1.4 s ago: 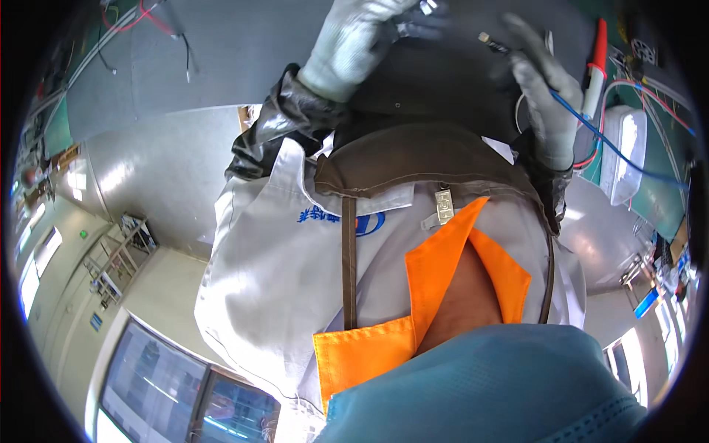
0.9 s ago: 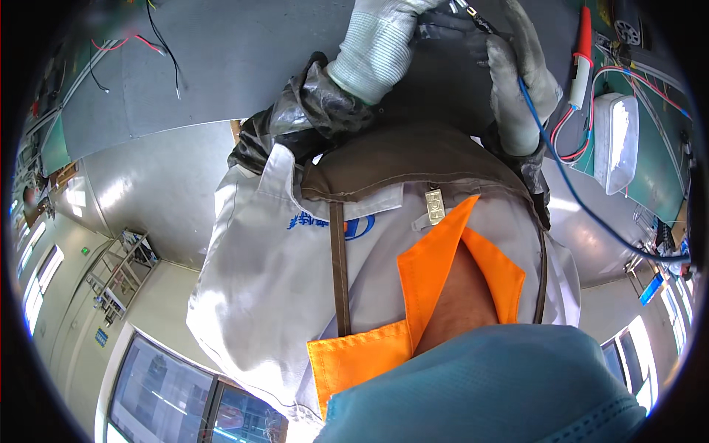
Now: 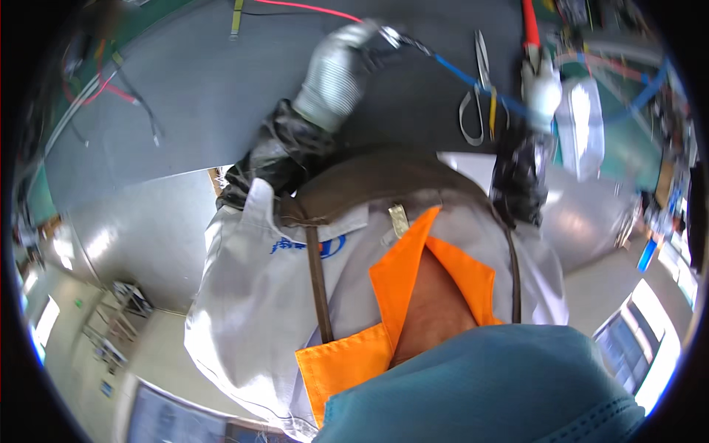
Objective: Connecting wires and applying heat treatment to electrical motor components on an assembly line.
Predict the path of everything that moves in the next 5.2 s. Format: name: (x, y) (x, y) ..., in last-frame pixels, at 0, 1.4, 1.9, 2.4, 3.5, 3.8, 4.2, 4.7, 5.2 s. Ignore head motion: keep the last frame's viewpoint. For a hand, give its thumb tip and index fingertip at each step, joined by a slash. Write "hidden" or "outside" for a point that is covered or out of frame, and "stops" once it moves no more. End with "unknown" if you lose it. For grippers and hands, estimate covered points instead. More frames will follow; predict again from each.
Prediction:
red and white test probe: (532, 39) (553, 52) hidden hidden (539, 72) stops
blue test lead with clip: (460, 73) (523, 59) stops
red and black motor wires: (316, 10) (160, 20) (131, 41) stops
grey cylindrical motor with wires: hidden (585, 6) outside outside (363, 78) (338, 70) (355, 71) (367, 88) (340, 117)
white cable tie: hidden hidden hidden hidden hidden hidden hidden (474, 102) (344, 69)
left hand: (369, 28)/(390, 26) (220, 42)/(216, 55) (377, 10)/outside outside (329, 28)/(329, 48) (317, 12)/(295, 26) (322, 20)/(302, 35) (335, 48)/(320, 50) (323, 50)/(334, 75)
right hand: (526, 62)/(542, 49) (520, 79)/(520, 74) outside (525, 0)/outside (244, 235)/(246, 216) (527, 109)/(515, 86) (585, 102)/(586, 91) (519, 70)/(501, 56) (368, 85)/(348, 71)

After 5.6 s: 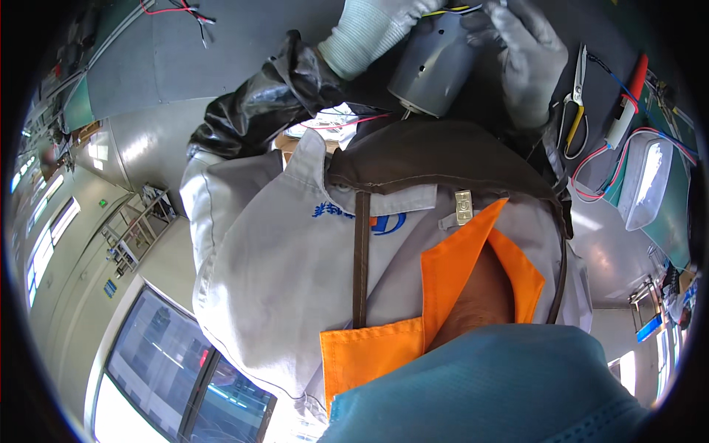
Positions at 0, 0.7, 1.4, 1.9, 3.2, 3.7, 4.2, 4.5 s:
yellow-handled scissors: (575, 105) (575, 105) (575, 105) (575, 105) (516, 96) (550, 110) stops
grey cylindrical motor with wires: (434, 64) (446, 71) (464, 82) (444, 75) (444, 73) (435, 75) hidden hidden
white cable tie: (471, 10) (491, 27) (499, 25) (505, 25) hidden hidden hidden hidden
left hand: outside (476, 5)/(485, 4) (484, 33)/(489, 21) (440, 37)/(459, 22) outside (383, 103)/(393, 1) outside outside
right hand: (490, 6)/outside (500, 7)/outside outside outside/(508, 2) (527, 89)/(537, 47) (510, 89)/(514, 75) (525, 10)/outside (641, 119)/(645, 111)

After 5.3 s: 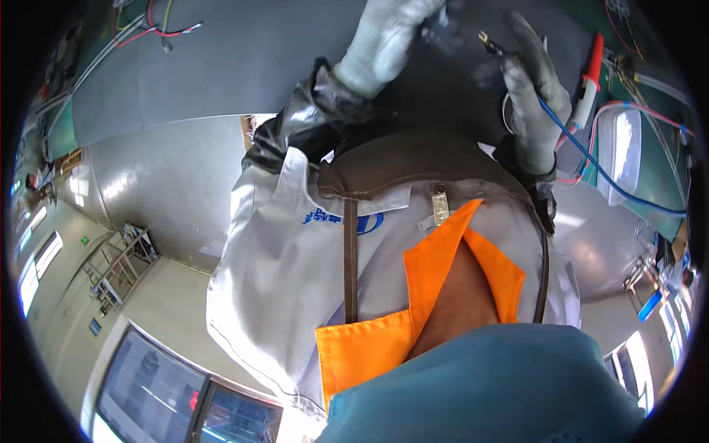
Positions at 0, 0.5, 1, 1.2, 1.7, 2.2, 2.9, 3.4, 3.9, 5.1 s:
red and white test probe: (590, 80) (590, 80) (590, 80) (590, 80) (590, 80) (590, 82) outside (558, 24) (591, 90) (591, 90)
blue test lead with clip: (551, 113) (527, 105) (534, 104) (535, 94) (547, 99) (541, 77) (539, 86) (529, 84) (558, 89) (662, 110)
left hand: outside/(446, 10) outside/(475, 9) (484, 8)/(481, 16) (479, 6)/(487, 19) (473, 17)/(490, 21) (455, 13)/(475, 13) (449, 6)/(474, 13) (442, 13)/(461, 19) outside/(395, 3) outside
right hand: (503, 64)/(502, 23) (499, 50)/(527, 22) (505, 50)/(531, 20) (498, 48)/(518, 16) (512, 63)/(522, 28) (565, 83)/(589, 65) outside (564, 50)/(569, 43) (540, 100)/(538, 76) outside

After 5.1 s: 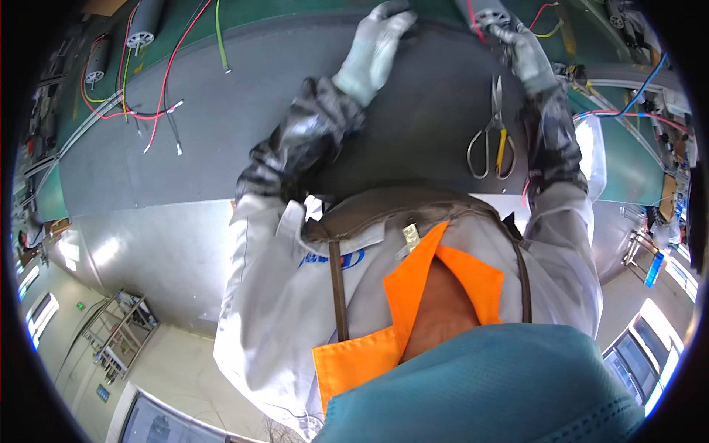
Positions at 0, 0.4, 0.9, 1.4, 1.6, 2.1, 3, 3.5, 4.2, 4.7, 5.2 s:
yellow-handled scissors: (494, 131) (494, 131) (468, 147) (445, 162) (493, 136) (528, 151) stops
grey cylindrical motor with wires: (484, 11) (382, 125) (371, 124) (352, 141) (354, 131) (370, 145) (371, 163) (375, 164) (371, 167) (357, 178) (368, 167)
white cable tie: hidden hidden hidden hidden hidden hidden hidden (434, 122) (410, 134) (387, 146) (395, 118)
left hand: (402, 16)/(407, 10) (362, 96)/(365, 109) (324, 109)/(340, 103) (316, 63)/(312, 80) (343, 63)/(329, 59) (356, 90)/(343, 80) (351, 121)/(330, 123) (353, 122)/(333, 127) (350, 118)/(336, 128) (353, 109)/(346, 137) (368, 109)/(371, 104)
right hand: (492, 29)/(488, 8) (419, 159)/(410, 113) (361, 163)/(322, 154) (440, 176)/(419, 159) (504, 158)/(502, 136) (585, 141)/(589, 136) (595, 140)/(597, 135) (475, 95)/(471, 85) (453, 109)/(448, 98) (398, 158)/(385, 135) (407, 104)/(402, 82)

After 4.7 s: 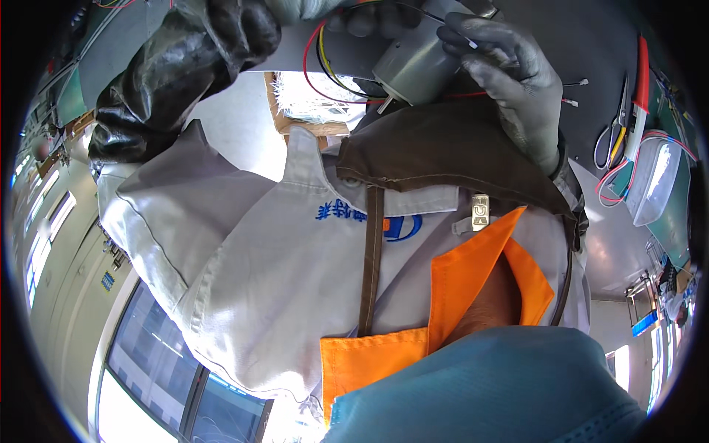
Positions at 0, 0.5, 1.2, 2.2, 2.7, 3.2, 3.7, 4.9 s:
yellow-handled scissors: (615, 127) (615, 127) (615, 127) (615, 127) (615, 127) (615, 127) (615, 127) (601, 140)
grey cylindrical motor with wires: (421, 58) (434, 57) (440, 65) (447, 67) (452, 75) (464, 77) (458, 83) (456, 68)
white cable tie: (468, 40) (485, 11) (499, 23) (510, 27) (515, 39) hidden hidden hidden
left hand: outside/(412, 14) outside outside (475, 6)/(478, 2) (498, 10)/(500, 3) (483, 21)/(485, 9) (486, 42)/(483, 24) outside
right hand: (478, 58)/(467, 25) outside (515, 3)/outside (536, 10)/outside (524, 17)/outside (545, 22)/(541, 19) outside (589, 162)/(608, 142)

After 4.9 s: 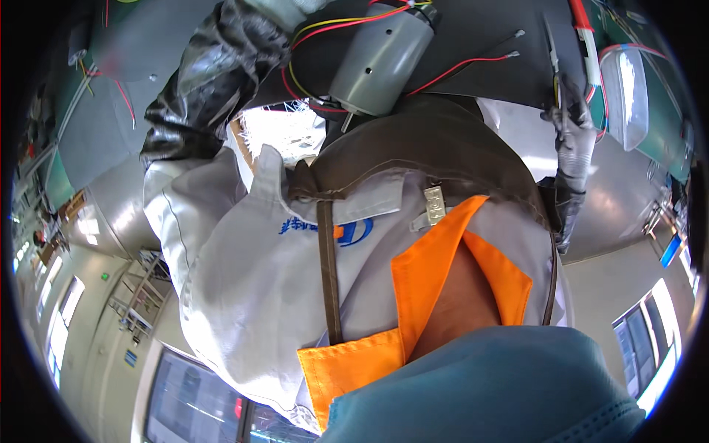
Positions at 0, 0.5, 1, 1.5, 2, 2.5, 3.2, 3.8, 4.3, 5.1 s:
yellow-handled scissors: (555, 75) (473, 51) (556, 28) stops
red and white test probe: (585, 35) (585, 35) (585, 35) (585, 35) (585, 35) (585, 35) (585, 35) (585, 35) (585, 35) outside
blue test lead with clip: hidden hidden hidden hidden (496, 23) (542, 52) (518, 59) (529, 62) (530, 66) (514, 14)
left hand: outside outside (384, 79)/(372, 21) outside (323, 89)/(342, 81) outside outside outside outside outside
right hand: (554, 103)/(564, 76) (474, 60)/(471, 17) (465, 42)/(443, 39) (457, 7)/outside (456, 26)/(451, 21) (488, 9)/outside (474, 11)/outside (487, 15)/outside (475, 7)/outside outside

